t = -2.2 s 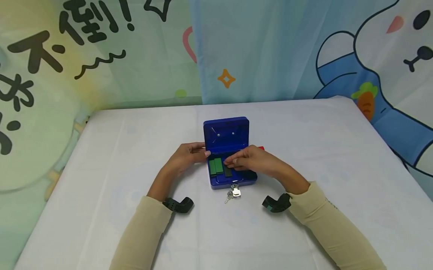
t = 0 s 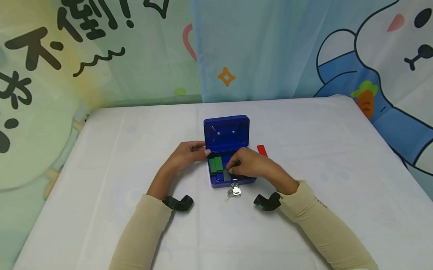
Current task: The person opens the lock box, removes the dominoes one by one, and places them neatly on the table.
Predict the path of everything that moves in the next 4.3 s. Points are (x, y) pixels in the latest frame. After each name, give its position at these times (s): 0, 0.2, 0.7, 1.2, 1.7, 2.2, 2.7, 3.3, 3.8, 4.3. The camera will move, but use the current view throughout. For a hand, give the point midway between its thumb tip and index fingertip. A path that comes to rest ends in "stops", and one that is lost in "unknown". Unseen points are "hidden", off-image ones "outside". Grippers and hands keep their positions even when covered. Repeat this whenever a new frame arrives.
black domino: (227, 175) (227, 175) (226, 174) (225, 168) (230, 161) (241, 154) (255, 153) (271, 150) stops
right hand: (236, 170) (236, 170) (234, 171) (233, 160) (238, 153) (251, 145) (264, 144) (278, 142) stops

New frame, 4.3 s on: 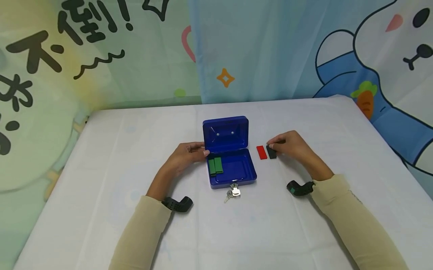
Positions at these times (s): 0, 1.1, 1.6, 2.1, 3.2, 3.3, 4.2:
right hand: (276, 145) (275, 144) (276, 145) (276, 145) (271, 137) (270, 137) (256, 149)

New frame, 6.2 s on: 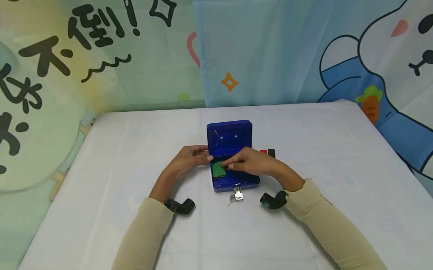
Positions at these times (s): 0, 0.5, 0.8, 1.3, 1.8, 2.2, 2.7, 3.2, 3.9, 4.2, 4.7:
green domino: (221, 169) (222, 171) (222, 174) (223, 179) (222, 181) (221, 180) (221, 180) (223, 177) (238, 164) (251, 159) (267, 156)
right hand: (234, 165) (235, 162) (233, 164) (232, 169) (230, 176) (228, 174) (229, 173) (229, 168) (245, 156) (257, 150) (272, 148)

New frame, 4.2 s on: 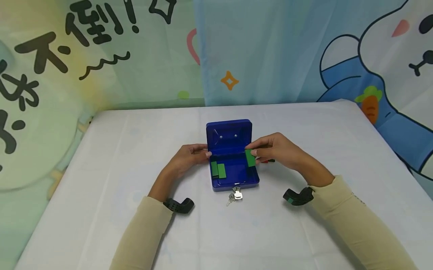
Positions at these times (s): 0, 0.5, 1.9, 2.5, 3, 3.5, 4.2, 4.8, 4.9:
green domino: (250, 158) (267, 156) (281, 154) stops
right hand: (257, 150) (272, 148) (287, 148) (288, 147) (287, 148) (287, 149) (285, 146) (275, 144) (273, 145)

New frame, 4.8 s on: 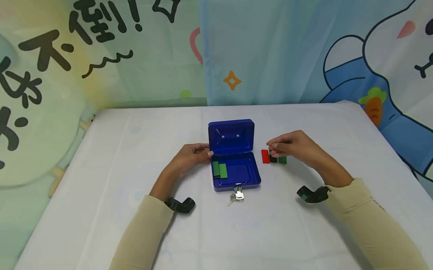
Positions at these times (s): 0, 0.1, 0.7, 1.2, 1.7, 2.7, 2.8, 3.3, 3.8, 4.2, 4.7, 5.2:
light green domino: (223, 171) (223, 171) (223, 171) (223, 171) (223, 171) (223, 177) (223, 178) (223, 180) (223, 180) (221, 180) (220, 179) (223, 168)
right hand: (277, 145) (275, 145) (262, 151) (252, 152) (244, 156) (234, 163) (234, 164) (233, 166) (232, 166) (231, 173) (228, 174) (230, 161)

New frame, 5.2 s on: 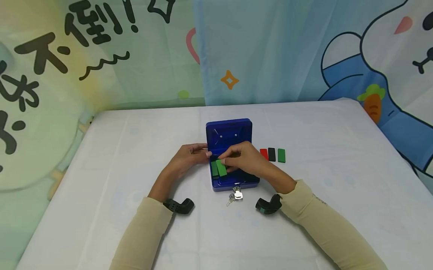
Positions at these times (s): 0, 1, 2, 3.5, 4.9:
light green domino: (221, 168) (248, 160) (273, 157) (291, 155) (291, 156)
right hand: (229, 160) (255, 152) (281, 149) (298, 147) (296, 141)

